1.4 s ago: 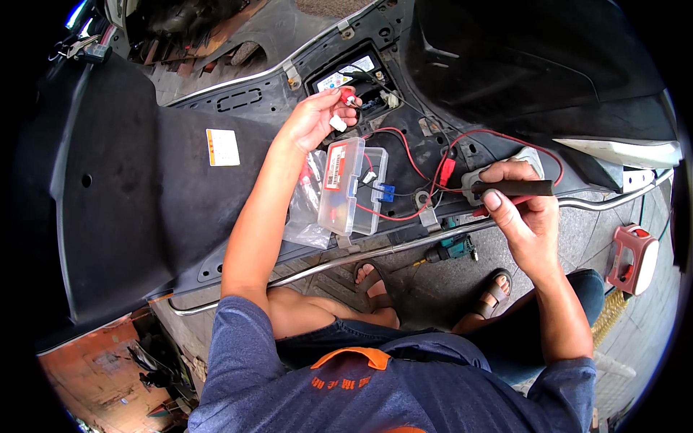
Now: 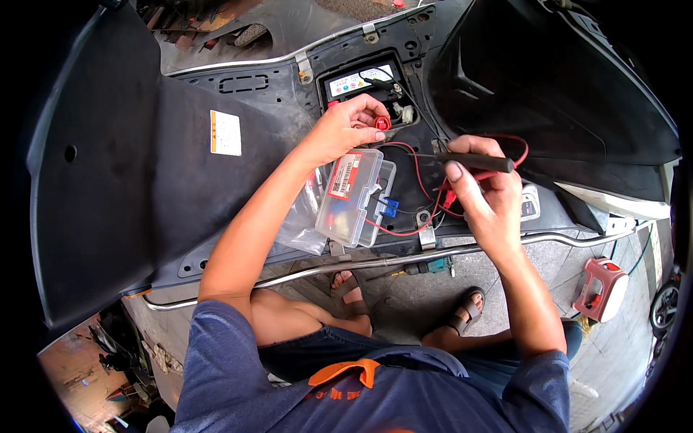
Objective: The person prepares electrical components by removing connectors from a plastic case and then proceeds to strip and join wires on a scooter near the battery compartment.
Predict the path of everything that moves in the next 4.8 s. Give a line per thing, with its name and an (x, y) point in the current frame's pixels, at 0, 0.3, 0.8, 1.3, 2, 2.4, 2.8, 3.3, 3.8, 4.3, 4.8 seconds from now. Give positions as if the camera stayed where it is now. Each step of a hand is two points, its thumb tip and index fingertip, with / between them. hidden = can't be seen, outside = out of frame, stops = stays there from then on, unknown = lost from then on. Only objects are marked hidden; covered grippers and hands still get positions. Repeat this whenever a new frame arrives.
black-handled pick tool: (474, 161) (435, 134) (428, 131) (425, 131) (406, 93) (388, 77) (372, 78) (370, 74) (376, 75) (378, 78) (392, 73)
red test probe with lead: (481, 176) (450, 147) (444, 142) (441, 141) (424, 98) (406, 79) (421, 105) (417, 116) (417, 117) (415, 116) (427, 88)
left hand: (382, 138)/(384, 119) (389, 134)/(388, 114) (389, 136)/(390, 116) (389, 136)/(389, 115) (390, 128)/(392, 108) (383, 111)/(391, 108) (372, 109)/(379, 106) stops
right hand: (450, 168)/(453, 152) (418, 141)/(421, 123) (415, 136)/(417, 121) (414, 136)/(414, 119) (399, 111)/(401, 101) (387, 93)/(395, 86) (399, 103)/(400, 98) (395, 112)/(393, 101) (397, 115)/(393, 103) (396, 113)/(390, 103) (389, 94)/(395, 84)

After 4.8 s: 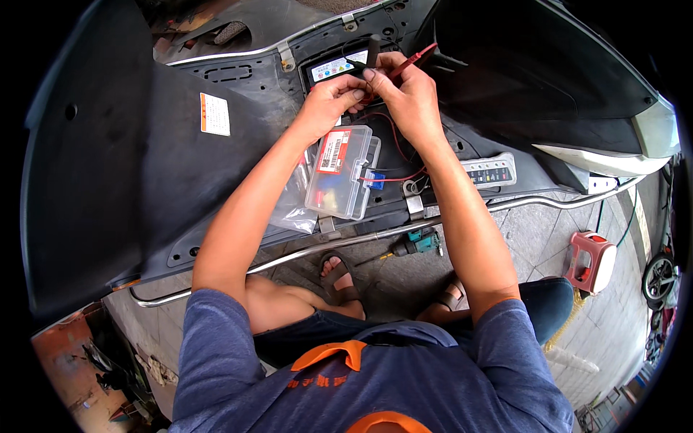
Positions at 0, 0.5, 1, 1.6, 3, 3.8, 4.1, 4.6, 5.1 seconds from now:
black-handled pick tool: (372, 54) (384, 59) (379, 61) (358, 58) (357, 58) (368, 53) (373, 57) (378, 62) (374, 56)
red test probe with lead: (405, 66) (414, 71) (410, 72) (384, 70) (399, 90) (401, 85) (405, 83) (447, 106) (429, 129)
right hand: (370, 73)/(375, 65) (381, 73)/(385, 65) (376, 76)/(382, 67) (367, 75)/(369, 66) (374, 86)/(372, 81) (375, 83)/(374, 76) (382, 78)/(380, 73) (430, 107)/(423, 106) (461, 116)/(458, 117)

